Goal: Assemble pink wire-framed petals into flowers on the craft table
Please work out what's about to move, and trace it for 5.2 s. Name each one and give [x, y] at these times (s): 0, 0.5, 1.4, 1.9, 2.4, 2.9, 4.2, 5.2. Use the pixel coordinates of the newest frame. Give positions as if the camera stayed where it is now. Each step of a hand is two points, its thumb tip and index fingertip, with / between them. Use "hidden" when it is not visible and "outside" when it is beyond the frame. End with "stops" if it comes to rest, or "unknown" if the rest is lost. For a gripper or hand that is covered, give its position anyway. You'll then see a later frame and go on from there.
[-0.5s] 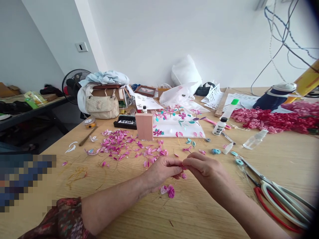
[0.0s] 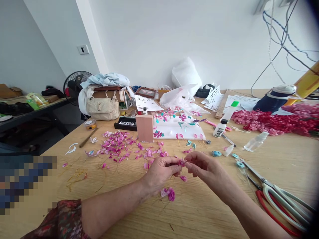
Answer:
left hand: [186, 168]/[189, 166] [186, 167]/[182, 165] [183, 163]/[180, 163] [187, 166]/[183, 167] [180, 160]/[185, 168] [188, 169]/[187, 171] stops
right hand: [184, 161]/[186, 164] [181, 163]/[185, 170] [187, 159]/[187, 168] [183, 160]/[188, 169] [185, 160]/[191, 171] [185, 161]/[191, 170] [182, 162]/[188, 170] [182, 163]/[188, 170]

